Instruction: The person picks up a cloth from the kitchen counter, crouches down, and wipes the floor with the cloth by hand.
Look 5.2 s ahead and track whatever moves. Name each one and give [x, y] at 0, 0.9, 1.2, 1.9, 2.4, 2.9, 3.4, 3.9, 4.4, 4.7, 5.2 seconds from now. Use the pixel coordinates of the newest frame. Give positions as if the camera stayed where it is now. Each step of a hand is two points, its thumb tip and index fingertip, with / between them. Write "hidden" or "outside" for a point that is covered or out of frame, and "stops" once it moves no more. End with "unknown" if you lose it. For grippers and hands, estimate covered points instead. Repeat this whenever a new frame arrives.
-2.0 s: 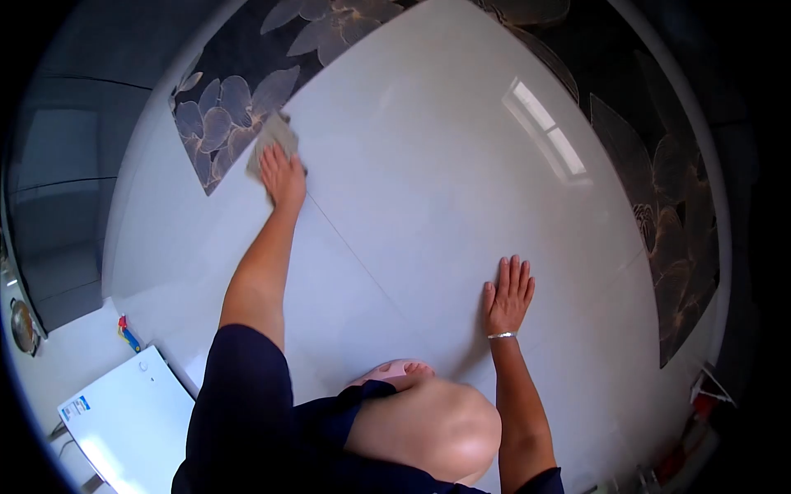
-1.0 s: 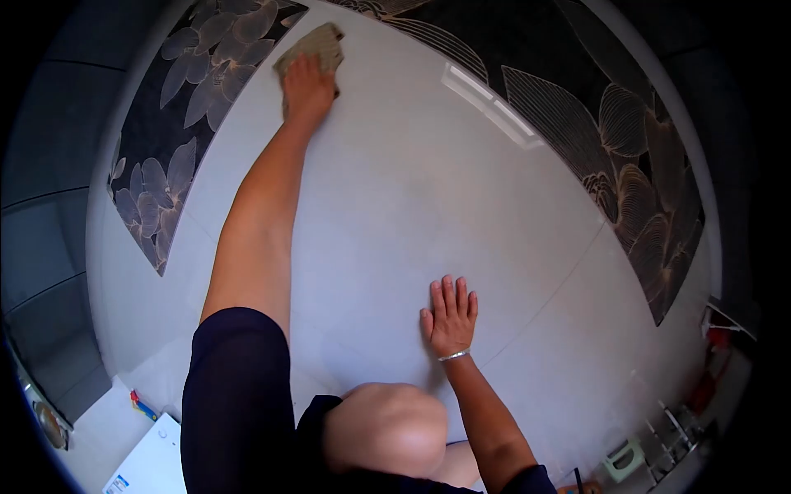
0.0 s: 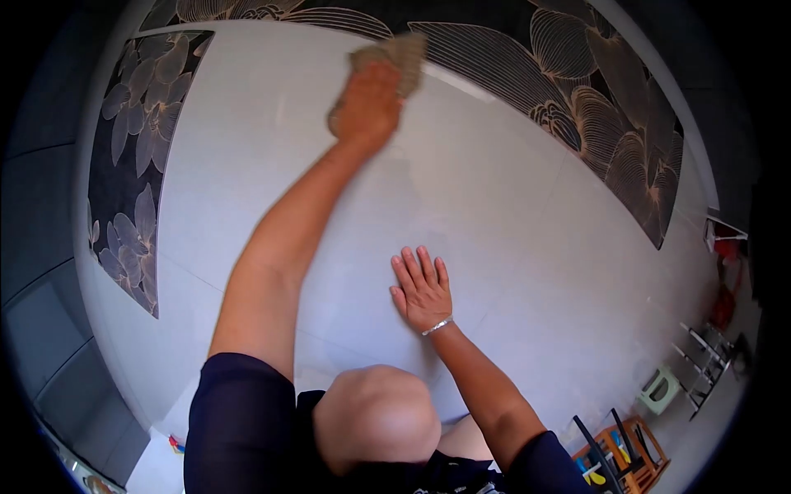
olive-beige cleaning cloth: [381, 77] [480, 204] [484, 292] [438, 272] [403, 330] [548, 352] [381, 355] [330, 288] [397, 222] [359, 295] [320, 290]
left hand: [400, 96]/[393, 67] [479, 231]/[496, 202] [473, 314]/[495, 292] [437, 308]/[451, 282] [367, 352]/[365, 326] [388, 353]/[391, 333] [346, 366]/[339, 344] [354, 305]/[344, 277] [417, 257]/[417, 221] [373, 323]/[376, 291] [342, 301]/[327, 273]
right hand: [396, 285]/[397, 255] [401, 285]/[403, 256] [412, 351]/[410, 333] [451, 371]/[451, 360] [384, 351]/[395, 323] [548, 356]/[556, 341] [397, 371]/[398, 354] [476, 317]/[484, 296] unknown

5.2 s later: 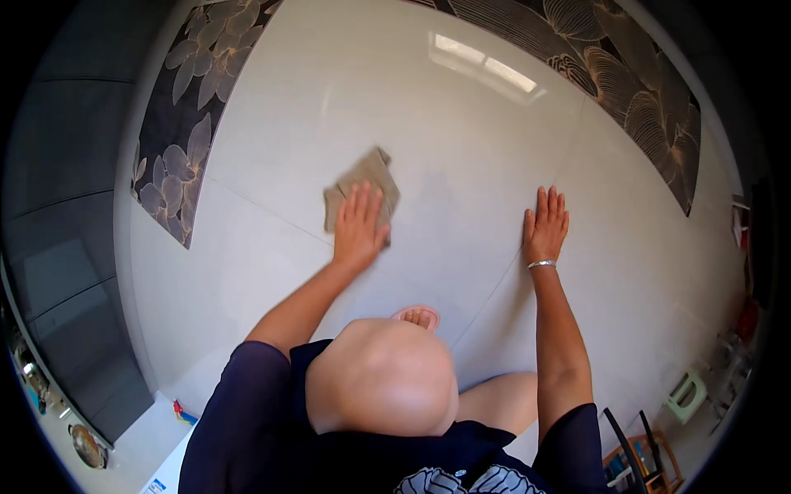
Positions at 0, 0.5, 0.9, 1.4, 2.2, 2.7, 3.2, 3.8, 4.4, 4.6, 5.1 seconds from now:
olive-beige cleaning cloth: [362, 198] [375, 184] [373, 147] [338, 159] [362, 202] [488, 212] [591, 293] [427, 232] [321, 102] [316, 107] [331, 51]
left hand: [382, 214]/[371, 179] [396, 199]/[389, 167] [400, 164]/[391, 133] [367, 174]/[351, 144] [391, 217]/[378, 187] [433, 223]/[429, 199] [395, 206]/[392, 187] [432, 244]/[430, 221] [343, 99]/[323, 74] [335, 108]/[323, 83] [350, 52]/[345, 34]

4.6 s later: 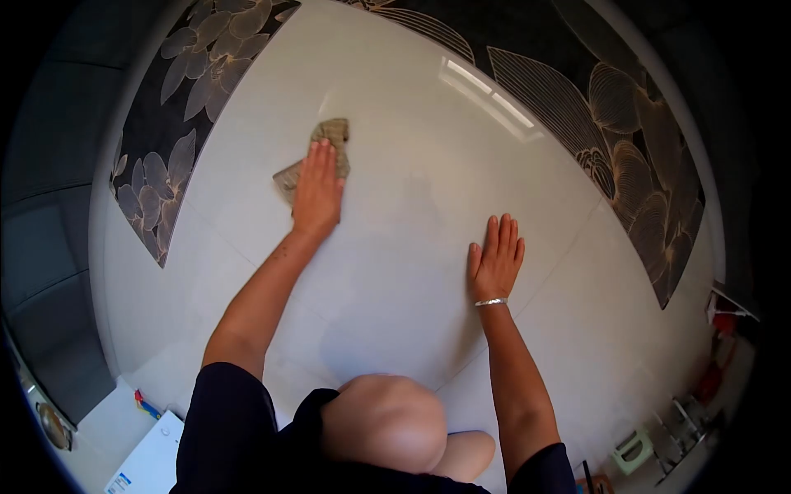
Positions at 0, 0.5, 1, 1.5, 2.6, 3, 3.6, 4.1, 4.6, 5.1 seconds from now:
olive-beige cleaning cloth: [314, 163] [342, 93] [362, 119] [356, 134] [331, 57] [336, 53] [453, 123] [495, 226] [527, 229] [535, 265]
left hand: [335, 167]/[326, 136] [364, 99]/[363, 75] [381, 115]/[380, 91] [374, 138]/[378, 111] [345, 54]/[347, 40] [357, 51]/[357, 38] [485, 139]/[478, 104] [482, 208]/[487, 184] [442, 189]/[447, 166] [445, 190]/[449, 167]

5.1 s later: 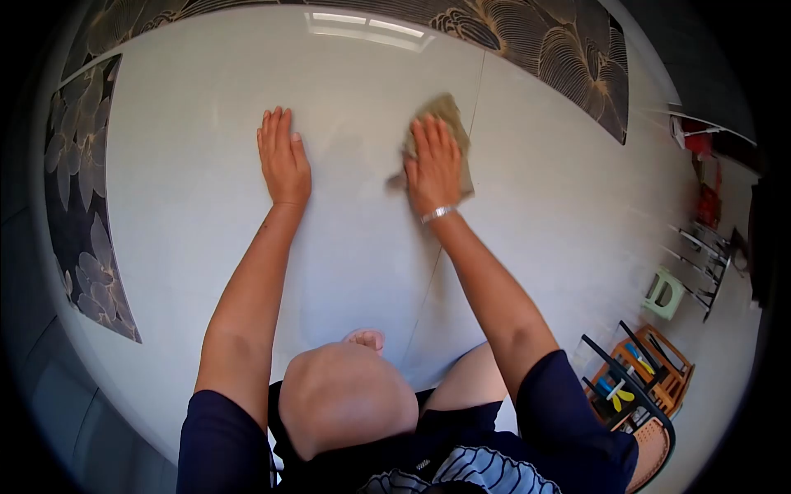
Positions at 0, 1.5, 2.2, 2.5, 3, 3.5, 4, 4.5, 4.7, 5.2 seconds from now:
olive-beige cleaning cloth: [436, 151] [539, 193] [439, 283] [456, 225] [379, 307] [536, 268] [536, 218] [467, 126] [532, 114] [523, 233]
left hand: [293, 130]/[288, 106] [303, 129]/[292, 108] [307, 129]/[289, 107] [312, 130]/[289, 107] [312, 129]/[288, 101] [412, 160]/[417, 127] [415, 136]/[416, 104] stops
right hand: [409, 153]/[414, 117] [533, 189]/[545, 171] [437, 276]/[435, 268] [455, 228]/[453, 221] [367, 315]/[360, 298] [523, 266]/[542, 251] [522, 214]/[538, 192] [447, 127]/[451, 95] [516, 103]/[528, 84] [514, 219]/[536, 205]

